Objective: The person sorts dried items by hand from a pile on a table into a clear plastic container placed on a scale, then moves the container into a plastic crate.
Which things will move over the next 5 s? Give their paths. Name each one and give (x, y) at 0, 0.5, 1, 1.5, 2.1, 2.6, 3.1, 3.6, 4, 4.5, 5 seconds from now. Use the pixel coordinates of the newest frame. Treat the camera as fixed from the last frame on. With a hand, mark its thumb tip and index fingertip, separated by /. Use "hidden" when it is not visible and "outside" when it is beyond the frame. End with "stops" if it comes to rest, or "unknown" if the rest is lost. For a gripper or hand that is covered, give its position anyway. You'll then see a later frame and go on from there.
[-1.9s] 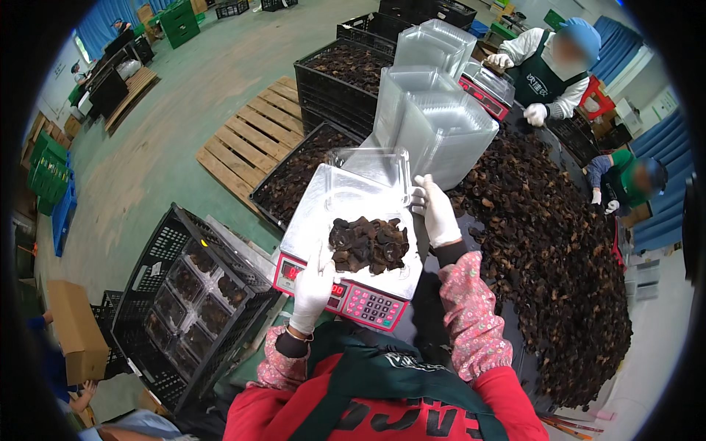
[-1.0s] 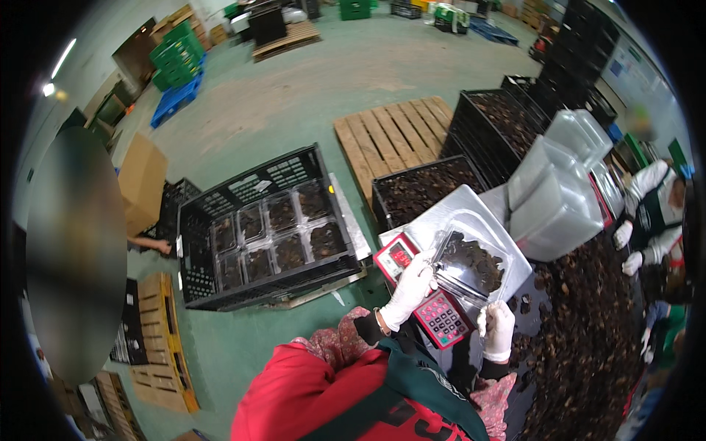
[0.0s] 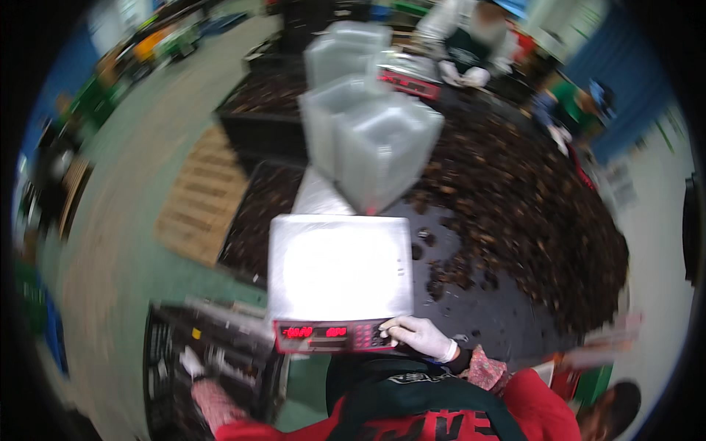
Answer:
clear plastic clamshell container: hidden hidden hidden (303, 140) (352, 277) stops
small bunch of dark wood ear mushrooms: hidden hidden hidden hidden hidden (499, 303) (419, 288) (406, 258) (416, 268) (301, 283) (322, 286)
dark wood ear mushroom piece: hidden (426, 240) (426, 240) (426, 240) (426, 240) (426, 240) (426, 240) (426, 240) (439, 245) (341, 274) (364, 268)
left hand: (187, 341)/(188, 346) (309, 136)/(313, 124) (368, 126)/(375, 109) (313, 180)/(309, 180) (379, 329)/(382, 323) (450, 288)/(448, 277) (421, 292)/(426, 276) (415, 264)/(401, 257) (418, 271)/(415, 266) (313, 280)/(301, 267) (393, 293)/(393, 277)
right hand: (390, 330)/(383, 328) (461, 304)/(456, 301) (457, 317)/(454, 313) (463, 316)/(457, 311) (464, 285)/(467, 279) (489, 301)/(494, 300) (465, 262)/(460, 255) (447, 259)/(448, 242) (437, 249)/(435, 244) (350, 287)/(346, 282) (441, 278)/(438, 270)

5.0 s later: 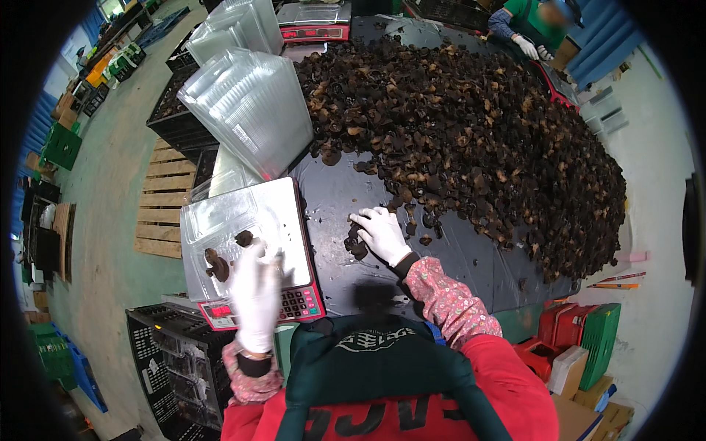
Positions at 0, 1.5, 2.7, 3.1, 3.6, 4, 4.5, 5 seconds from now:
handful of dark wood ear mushrooms: hidden (386, 251) (381, 245) (297, 273) (218, 254) (237, 252) stops
small bunch of dark wood ear mushrooms: hidden hidden (424, 266) (428, 263) (231, 251) hidden hidden hidden
handful of dark wood ear mushrooms: hidden hidden hidden hidden hidden hidden (421, 186) (392, 216)
left hand: (270, 260)/(264, 244) (391, 257)/(382, 253) (378, 245)/(375, 239) (298, 278)/(291, 267) (212, 259)/(212, 252) (301, 256)/(307, 249) (390, 187)/(386, 152) (373, 227)/(373, 199)
right hand: (362, 228)/(357, 220) (433, 246)/(432, 238) (420, 270)/(426, 259) (420, 246)/(419, 252) (220, 254)/(219, 242) (382, 228)/(379, 218) (430, 211)/(448, 182) (413, 224)/(401, 195)

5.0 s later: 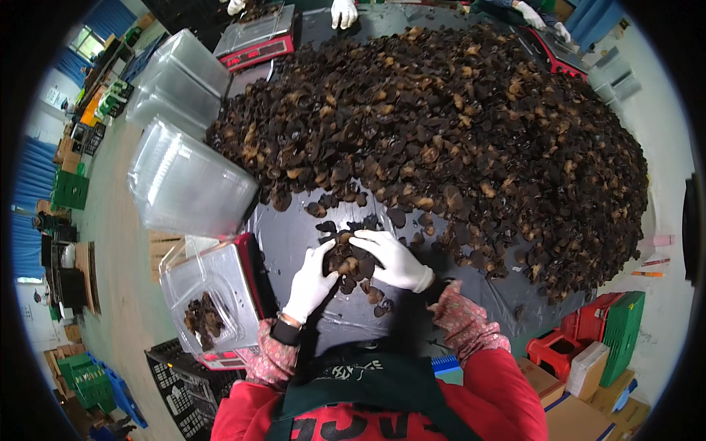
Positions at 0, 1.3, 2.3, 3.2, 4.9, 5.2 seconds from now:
handful of dark wood ear mushrooms: (351, 260) (288, 316) hidden (199, 318) (203, 325) (203, 325)
left hand: (335, 272)/(329, 242) (271, 312)/(271, 302) (322, 306)/(320, 301) (192, 327)/(186, 311) (184, 339)/(177, 326) (270, 357)/(274, 352)
right hand: (376, 265)/(357, 238) (336, 274)/(332, 242) (350, 303)/(336, 287) (211, 340)/(195, 327) (282, 300)/(275, 291) (326, 304)/(323, 286)

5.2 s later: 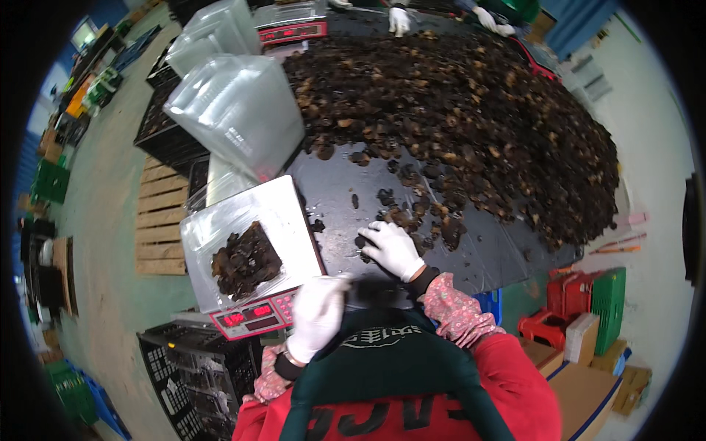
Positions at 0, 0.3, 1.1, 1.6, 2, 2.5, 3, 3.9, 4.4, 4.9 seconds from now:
small bunch of dark wood ear mushrooms: (363, 241) (373, 249) (317, 281) (367, 261) (367, 264) (235, 255) (220, 254) stops
brown wood ear mushroom piece: hidden hidden hidden hidden hidden (443, 215) (386, 249) (393, 245) (411, 272) (385, 252)
left hand: (333, 289)/(341, 280) (365, 297)/(372, 284) (322, 283)/(322, 261) (370, 251)/(369, 240) (363, 245)/(379, 244) (228, 257)/(223, 242) (355, 261)/(355, 249) (367, 257)/(362, 240) (399, 273)/(405, 265) (373, 249)/(373, 247)
right hand: (369, 248)/(367, 230) (373, 252)/(372, 246) (345, 278)/(336, 265) (414, 248)/(414, 240) (388, 266)/(391, 241) (443, 226)/(448, 212) (391, 256)/(387, 233) (392, 259)/(394, 249) (414, 279)/(412, 271) (387, 265)/(386, 257)

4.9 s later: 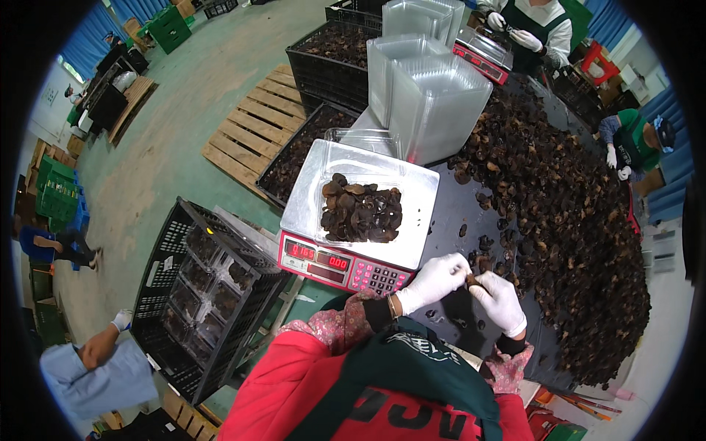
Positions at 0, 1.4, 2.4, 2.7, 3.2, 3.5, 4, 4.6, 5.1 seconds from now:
clear plastic clamshell container: (362, 207) (362, 207) (362, 207) (362, 207) (362, 207) (362, 207) (359, 210) (365, 214) (320, 218)
brown wood ear mushroom piece: (472, 280) (468, 259) hidden hidden hidden hidden hidden hidden hidden
left hand: (463, 273)/(462, 271) (467, 260)/(471, 250) (331, 207)/(329, 194) (280, 201)/(285, 192) (234, 225)/(241, 216) (294, 231)/(299, 221) (319, 235)/(323, 224) (327, 243)/(333, 230) (279, 262)/(273, 238)
right hand: (471, 291)/(473, 284) (473, 261)/(474, 257) (507, 298)/(507, 302) (512, 352)/(511, 355) (517, 303)/(518, 303) (450, 204)/(446, 199) (416, 161)/(396, 170) (406, 237)/(399, 247) (384, 255)/(379, 265)

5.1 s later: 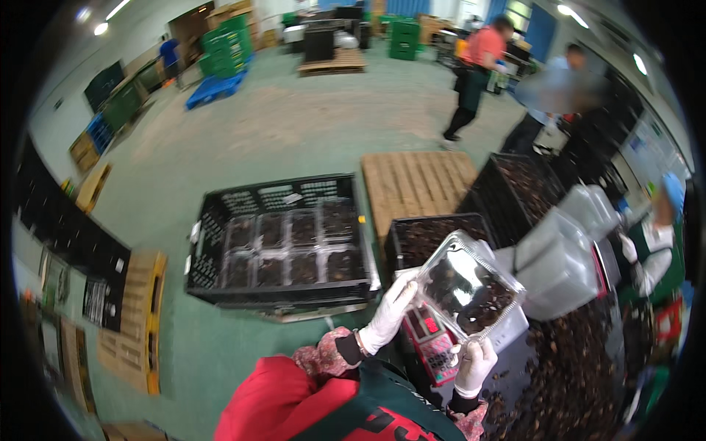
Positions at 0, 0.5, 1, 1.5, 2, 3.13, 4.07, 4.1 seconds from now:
clear plastic clamshell container: (468, 287) (289, 239) (289, 229) hidden hidden hidden hidden hidden
left hand: (414, 287)/(418, 269) (280, 234)/(283, 228) (285, 219)/(273, 211) (511, 250)/(520, 248) (567, 256)/(569, 253) (446, 303)/(454, 300) (471, 385)/(472, 392) (471, 386)/(472, 393)
right hand: (473, 340)/(465, 343) (362, 334)/(361, 324) (391, 354)/(390, 347) (423, 430)/(424, 429) (450, 433)/(451, 431) (496, 415)/(501, 419) (487, 337)/(496, 332) (487, 336)/(493, 333)

